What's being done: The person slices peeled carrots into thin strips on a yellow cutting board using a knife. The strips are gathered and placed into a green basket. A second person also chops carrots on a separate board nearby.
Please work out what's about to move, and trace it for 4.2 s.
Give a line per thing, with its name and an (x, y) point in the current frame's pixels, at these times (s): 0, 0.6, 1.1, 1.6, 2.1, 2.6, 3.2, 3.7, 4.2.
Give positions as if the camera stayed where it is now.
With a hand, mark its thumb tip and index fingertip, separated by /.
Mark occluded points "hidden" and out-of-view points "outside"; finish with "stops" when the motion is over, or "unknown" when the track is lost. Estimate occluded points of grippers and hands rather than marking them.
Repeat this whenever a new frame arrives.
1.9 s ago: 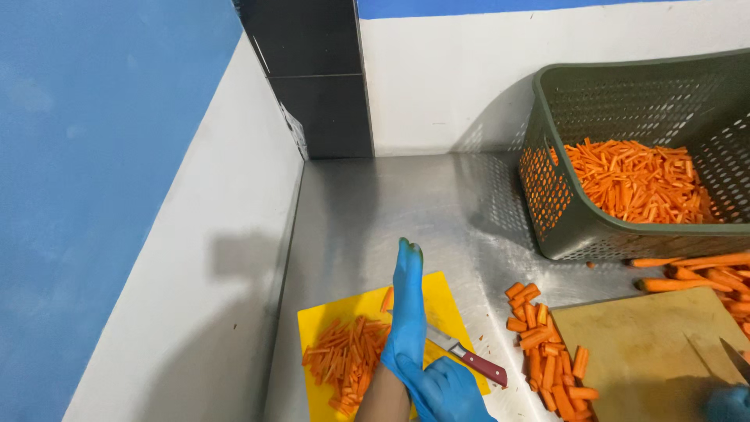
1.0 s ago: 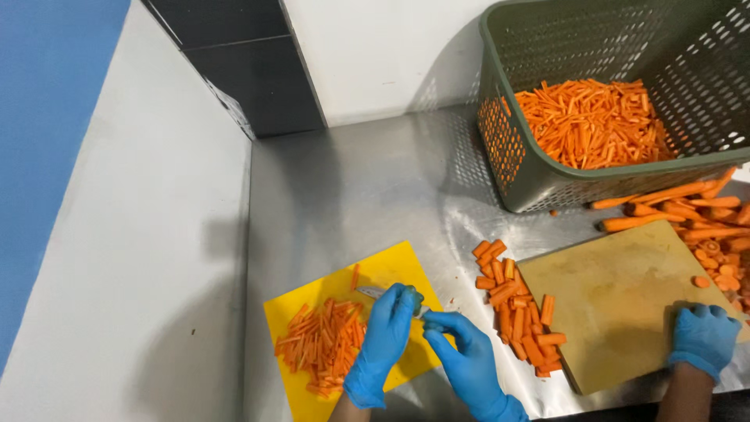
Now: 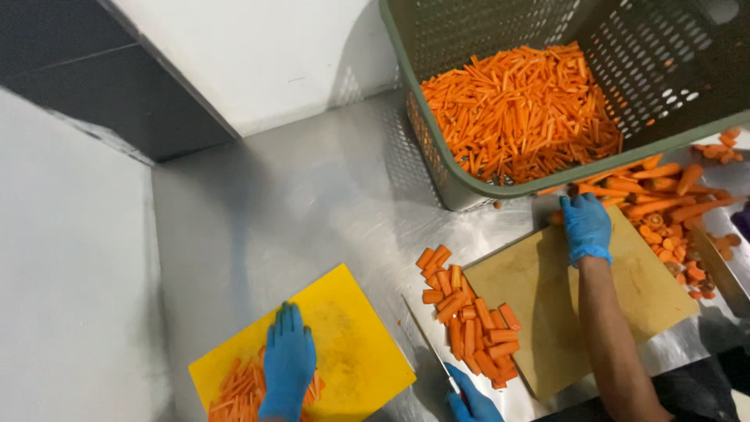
red-handled knife: (443, 366) (461, 360) (437, 356) (378, 355) (370, 365) (373, 362) (413, 263) (373, 300) (388, 347)
carrot piece: hidden (446, 261) (378, 306) (350, 346) (353, 346) (356, 348) hidden hidden hidden
carrot piece: hidden hidden (420, 261) (420, 261) (420, 261) (420, 261) (426, 260) (374, 310) (356, 338)
left hand: (308, 325)/(294, 299) (440, 261)/(452, 245) (377, 287)/(374, 280) (341, 339)/(335, 339) (344, 334)/(340, 338) (346, 341)/(344, 343) (363, 363)/(361, 340) (344, 390)/(338, 373) (352, 329)/(346, 333)
right hand: (556, 191)/(567, 200) (614, 281)/(608, 277) (438, 373)/(439, 348) (401, 389)/(388, 350) (395, 402)/(380, 363) (405, 405)/(386, 364) (420, 277)/(426, 254) (373, 317)/(369, 281) (404, 375)/(395, 334)

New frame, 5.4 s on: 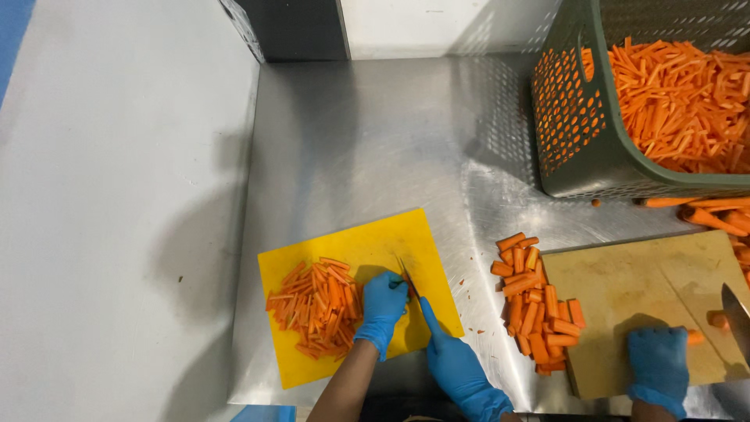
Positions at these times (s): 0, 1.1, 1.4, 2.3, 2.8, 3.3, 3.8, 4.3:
red-handled knife: (420, 299) (439, 333) (503, 320) (546, 228) (409, 292) (437, 311) (436, 312) (430, 311)
carrot piece: (410, 290) (396, 300) (393, 303) hidden hidden hidden hidden hidden
left hand: (407, 279)/(407, 283) (424, 297)/(429, 279) (381, 309)/(386, 300) (397, 336)/(395, 313) (397, 316)/(388, 299) (424, 283)/(422, 285) (421, 285)/(423, 290) (417, 286)/(416, 291)
right hand: (434, 343)/(427, 302) (461, 369)/(448, 337) (512, 340)/(521, 343) (526, 240)/(547, 229) (415, 303)/(418, 284) (448, 353)/(447, 316) (453, 361)/(443, 317) (446, 357)/(440, 317)

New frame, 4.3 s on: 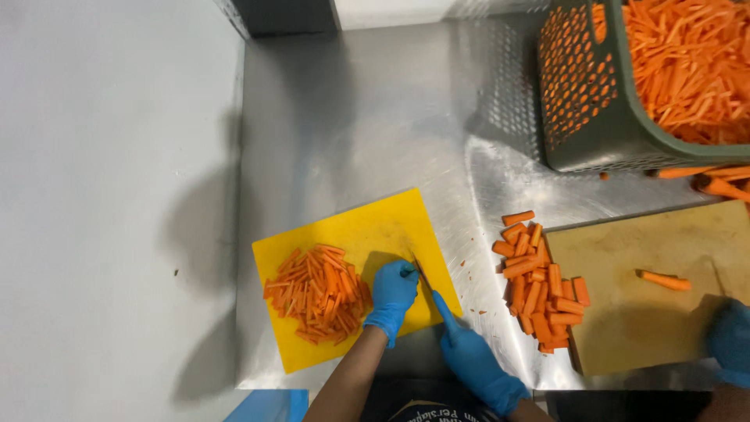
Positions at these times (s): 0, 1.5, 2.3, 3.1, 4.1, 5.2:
red-handled knife: (431, 291) (464, 300) (426, 288) (421, 288) (516, 218) (442, 286)
carrot piece: (518, 218) (407, 275) (411, 276) (413, 271) hidden hidden
carrot piece: hidden hidden hidden hidden (506, 247) (419, 266)
left hand: (417, 267)/(416, 272) (412, 273)/(405, 272) (410, 267)/(409, 272) (410, 272)/(410, 273) (392, 285)/(396, 266) (422, 259)/(413, 263)
right hand: (448, 336)/(441, 296) (461, 317)/(473, 282) (451, 335)/(437, 291) (442, 334)/(429, 291) (505, 228)/(522, 217) (456, 317)/(452, 279)

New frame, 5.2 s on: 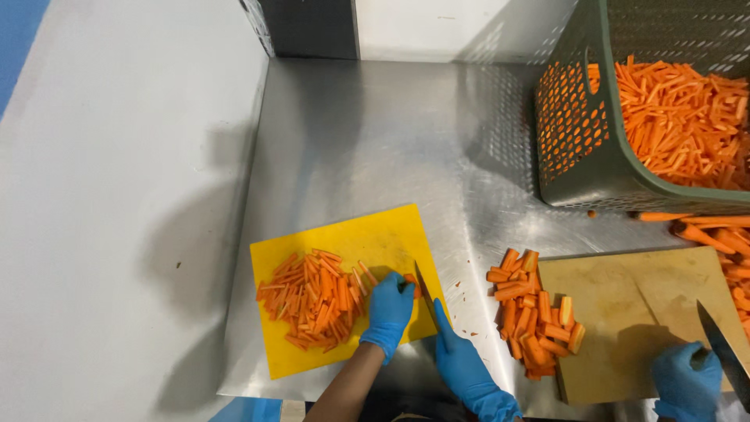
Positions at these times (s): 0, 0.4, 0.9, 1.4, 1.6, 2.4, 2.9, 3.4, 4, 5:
red-handled knife: (431, 308) (425, 303) (423, 305) (416, 303) (418, 299) (412, 297) (452, 306) (481, 299) (426, 267) (424, 297)
left hand: (415, 279)/(406, 281) (413, 282)/(404, 284) (411, 284)/(405, 286) (408, 287)/(405, 287) (408, 289)/(406, 291) (396, 295)/(396, 290) (421, 304)/(430, 282) (370, 310)/(369, 291) (389, 330)/(386, 314) (410, 272)/(404, 275)
right hand: (442, 340)/(442, 302) (441, 348)/(433, 304) (428, 341)/(430, 298) (427, 353)/(425, 305) (423, 336)/(424, 293) (417, 347)/(418, 300) (453, 337)/(457, 303) (479, 303)/(481, 299) (435, 274)/(437, 263) (435, 337)/(430, 297)

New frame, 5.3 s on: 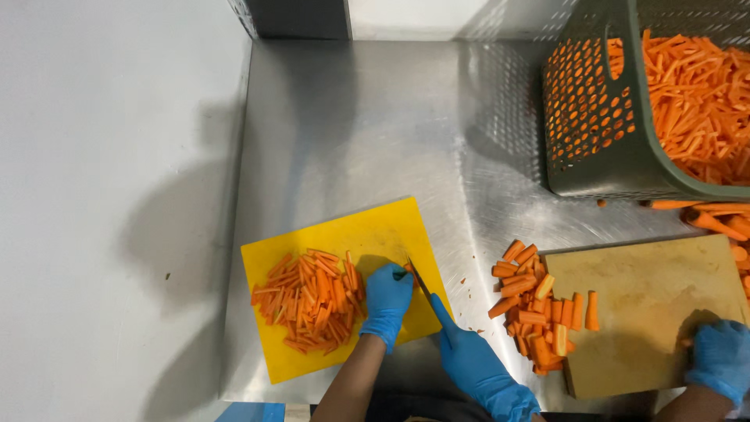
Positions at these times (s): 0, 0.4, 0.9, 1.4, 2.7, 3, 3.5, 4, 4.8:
red-handled knife: (428, 294) (424, 293) (417, 291) (426, 301) hidden (440, 297) (427, 310) (422, 306) (497, 229)
left hand: (412, 268)/(405, 270) (412, 271)/(406, 272) (409, 273)/(407, 277) (395, 281)/(396, 263) (425, 266)/(414, 261) (413, 279)/(409, 284) (413, 279)/(407, 281) (409, 285)/(407, 287) (369, 303)/(372, 284)
right hand: (444, 336)/(436, 294) (437, 343)/(432, 297) (428, 337)/(428, 291) (426, 320)/(427, 288) (587, 307)/(608, 282) (443, 336)/(449, 299) (438, 353)/(437, 316) (432, 346)/(432, 312) (496, 245)/(514, 240)

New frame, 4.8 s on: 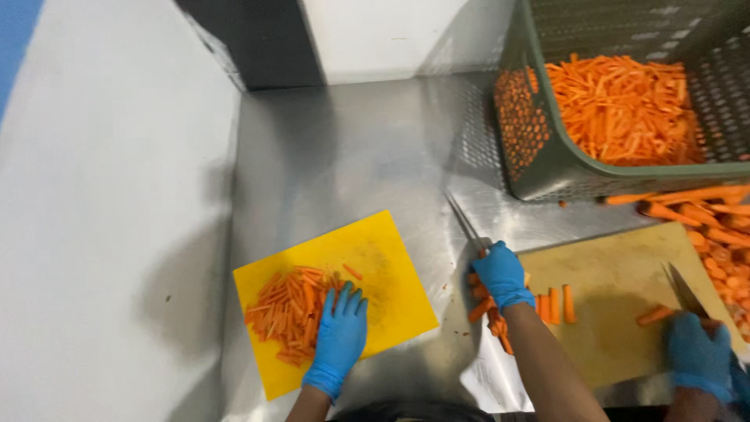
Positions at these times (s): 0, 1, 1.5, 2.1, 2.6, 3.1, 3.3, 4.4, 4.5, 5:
red-handled knife: (473, 237) (426, 295) (419, 315) (452, 305) (453, 271) (411, 288) (416, 309) (423, 328) (436, 323) (474, 250)
carrot piece: (483, 253) (399, 289) (400, 290) (401, 287) hidden hidden hidden hidden hidden hidden
carrot piece: hidden (461, 281) (461, 281) (461, 281) (463, 279) (387, 296) (397, 292) (395, 294) (395, 294) hidden
left hand: (360, 318)/(362, 299) (401, 286)/(394, 286) (401, 286)/(398, 286) (400, 289)/(394, 286) (370, 302)/(372, 283) (385, 300)/(378, 292) (397, 289)/(393, 294) (398, 295)/(395, 299) (393, 296)/(390, 300) (377, 307)/(380, 296)
right hand: (474, 251)/(491, 245) (433, 320)/(431, 282) (435, 357)/(428, 314) (450, 320)/(447, 304) (453, 283)/(465, 265) (409, 299)/(411, 263) (426, 339)/(424, 301) (422, 343)/(421, 310) (438, 340)/(429, 319) (470, 265)/(488, 255)

